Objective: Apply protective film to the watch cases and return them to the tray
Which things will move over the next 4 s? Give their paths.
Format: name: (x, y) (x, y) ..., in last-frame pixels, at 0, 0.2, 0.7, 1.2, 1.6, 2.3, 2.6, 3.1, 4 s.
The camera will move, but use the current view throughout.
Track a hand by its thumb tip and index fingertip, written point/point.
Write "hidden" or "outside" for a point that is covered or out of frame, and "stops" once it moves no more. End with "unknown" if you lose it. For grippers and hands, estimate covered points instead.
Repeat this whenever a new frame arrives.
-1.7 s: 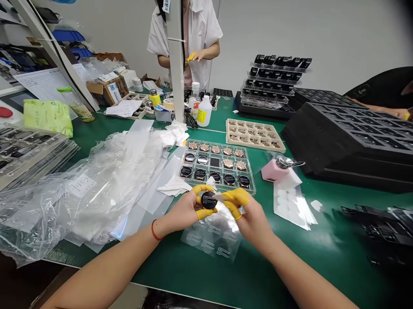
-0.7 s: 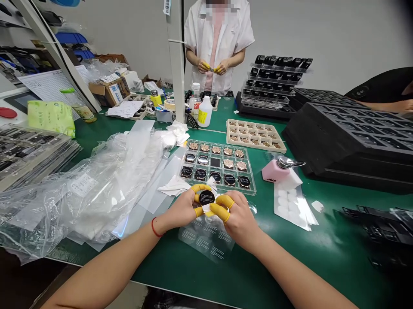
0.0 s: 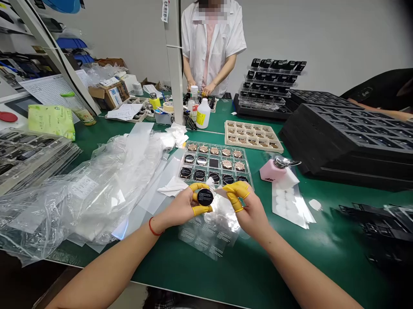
round black-faced watch case: (205, 197) (205, 199) (202, 195) (205, 198) (206, 203) (204, 199) (218, 167) (215, 163) (215, 163)
round black-faced watch case: (226, 164) (226, 164) (226, 164) (226, 164) (226, 164) (226, 164) (226, 164) (226, 163) (207, 192)
small white and yellow scraper card: (221, 192) (211, 204) (209, 205) (207, 203) (211, 192) (220, 202) (222, 201) (222, 201) hidden
left hand: (214, 211)/(211, 192) (214, 212)/(211, 194) (210, 208)/(209, 190) (210, 208)/(212, 192) (214, 211)/(216, 196) (214, 215)/(212, 192) (208, 202)/(206, 184) (207, 201)/(209, 194) (207, 192)/(209, 186)
right hand: (229, 195)/(222, 191) (224, 203)/(212, 203) (222, 205)/(211, 206) (214, 207)/(205, 202) (218, 200)/(209, 196) (217, 192)/(212, 187) (219, 165)/(218, 161) (225, 162)/(227, 162) (212, 183)/(207, 182)

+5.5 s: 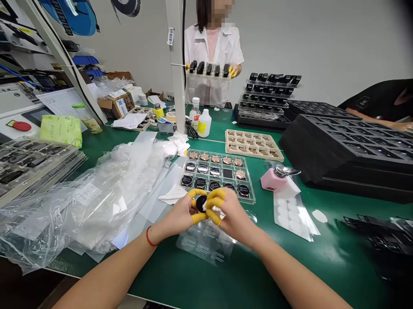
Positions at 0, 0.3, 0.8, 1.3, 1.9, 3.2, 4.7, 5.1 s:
round black-faced watch case: (201, 203) (203, 204) (204, 203) (201, 199) (207, 209) (206, 210) (207, 209) (230, 168)
clear protective film sheet: (206, 241) (206, 241) (206, 241) (214, 226) (213, 249) stops
small white wiping cloth: (206, 205) (207, 198) (212, 195) stops
left hand: (208, 218)/(209, 198) (211, 215)/(209, 196) (212, 213)/(208, 196) (206, 208)/(203, 189) (213, 219)/(212, 200) (213, 220)/(213, 201) (215, 219)/(211, 199) (210, 211)/(207, 194)
right hand: (208, 206)/(205, 207) (209, 202)/(203, 201) (211, 194)/(208, 193) (214, 202)/(209, 201) (217, 199)/(217, 201) (216, 205)/(212, 205) (222, 201)/(220, 201) (226, 170)/(225, 167)

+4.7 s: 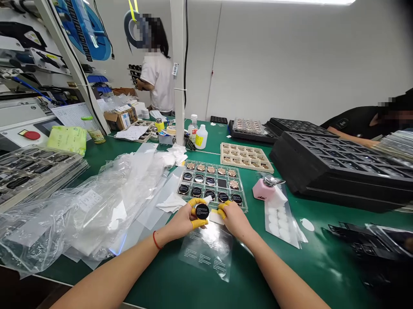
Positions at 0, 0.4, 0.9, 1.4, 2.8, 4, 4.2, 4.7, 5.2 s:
round black-faced watch case: (202, 211) (223, 177) (222, 182) stops
round black-faced watch case: (234, 185) (234, 184) (234, 184) (202, 216) (201, 213) (187, 190) (190, 195) (194, 201) (203, 214)
clear protective film sheet: (208, 250) (208, 250) (208, 250) (208, 250) (208, 250) (208, 214) (210, 219) (207, 229) (206, 243)
left hand: (209, 223)/(206, 205) (205, 216)/(203, 201) (204, 213)/(205, 206) (207, 217)/(210, 210) (204, 225)/(205, 207) (194, 198)/(188, 184) (196, 205)/(191, 189) (199, 210)/(196, 194) (208, 224)/(209, 205)
right hand: (217, 207)/(214, 208) (221, 179)/(219, 177) (233, 184)/(237, 184) (207, 213)/(200, 212) (213, 201)/(209, 201) (215, 208)/(214, 196) (217, 204)/(215, 193) (226, 201)/(226, 203) (208, 208)/(208, 211)

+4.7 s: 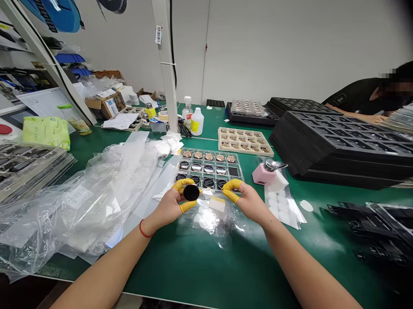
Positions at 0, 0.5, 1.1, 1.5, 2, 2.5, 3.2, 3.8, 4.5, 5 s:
round black-faced watch case: (191, 192) (200, 205) (201, 205) (201, 206) (202, 206) (201, 205) (199, 205) (200, 209) (197, 204) (202, 210)
small white and yellow scraper card: (217, 204) hidden hidden hidden hidden hidden (209, 198) (206, 196) (201, 210) (208, 198)
clear protective film sheet: (206, 221) (205, 235) stops
left hand: (197, 201)/(194, 184) (207, 215)/(208, 195) (207, 216)/(208, 197) (208, 216)/(208, 197) (208, 216)/(208, 197) (208, 216)/(208, 197) (208, 216)/(207, 199) (209, 220)/(210, 201) (205, 213)/(207, 197) (210, 220)/(212, 204)
right hand: (226, 191)/(226, 192) (207, 199)/(207, 202) (208, 199)/(207, 202) (208, 199)/(207, 202) (207, 200)/(206, 202) (209, 198)/(207, 198) (214, 202)/(210, 200) (215, 200)/(213, 202) (208, 214)/(202, 211) (215, 203)/(210, 201)

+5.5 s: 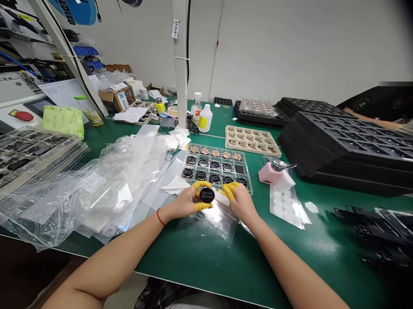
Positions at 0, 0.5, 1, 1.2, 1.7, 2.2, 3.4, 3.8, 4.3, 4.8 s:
round black-faced watch case: (207, 195) (240, 168) stops
round black-faced watch case: (238, 157) (238, 157) (238, 153) (226, 159) (213, 202) (202, 192) (211, 193) (209, 186) (207, 186) (213, 196)
clear protective film sheet: (210, 228) (210, 228) (210, 228) (210, 228) (210, 228) (210, 228) (210, 228) (216, 214) (213, 216) (213, 225)
small white wiping cloth: hidden (212, 192) (212, 192) (212, 192) (212, 192) (212, 192) (207, 190) (217, 181) stops
left hand: (213, 207)/(212, 189) (211, 196)/(211, 187) (211, 193)/(210, 187) (211, 192)/(210, 185) (218, 218)/(221, 193) (206, 207)/(209, 189) (215, 204)/(214, 189) (209, 197)/(206, 182) (209, 197)/(206, 181) (216, 208)/(216, 191)
right hand: (225, 190)/(220, 190) (243, 163)/(242, 161) (237, 156)/(239, 154) (227, 167)/(225, 163) (215, 201)/(211, 195) (223, 204)/(219, 204) (212, 195)/(207, 193) (226, 187)/(223, 186) (223, 192)/(224, 192) (215, 193)/(217, 197)

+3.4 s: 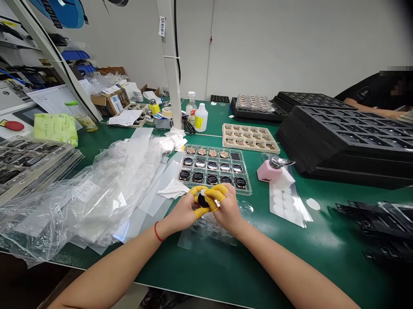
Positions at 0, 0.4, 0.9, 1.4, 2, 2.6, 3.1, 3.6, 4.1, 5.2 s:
round black-faced watch case: (203, 200) (200, 192) (199, 193) (204, 203) (206, 204) (206, 204) (208, 201) (212, 200) (206, 205) (204, 199)
small white and yellow scraper card: (222, 199) (222, 199) hidden hidden hidden hidden hidden (225, 198) (205, 200) (208, 203)
clear protective film sheet: (208, 233) (211, 220) (209, 221) (209, 231) stops
small white wiping cloth: (203, 193) (214, 183) stops
left hand: (211, 208)/(210, 192) (205, 201)/(202, 185) (204, 201)/(202, 184) (212, 212)/(212, 194) (213, 213)/(212, 194) (212, 214)/(213, 194) (213, 210)/(211, 192) (214, 209)/(209, 192) (215, 214)/(214, 197) (211, 209)/(211, 192)
right hand: (208, 198)/(203, 197) (223, 189)/(220, 188) (220, 195)/(221, 195) (211, 197)/(213, 200) (213, 197)/(212, 200) (214, 198)/(212, 199) (218, 192)/(215, 191) (228, 203)/(230, 199) (214, 201)/(209, 201) (214, 208)/(206, 202)

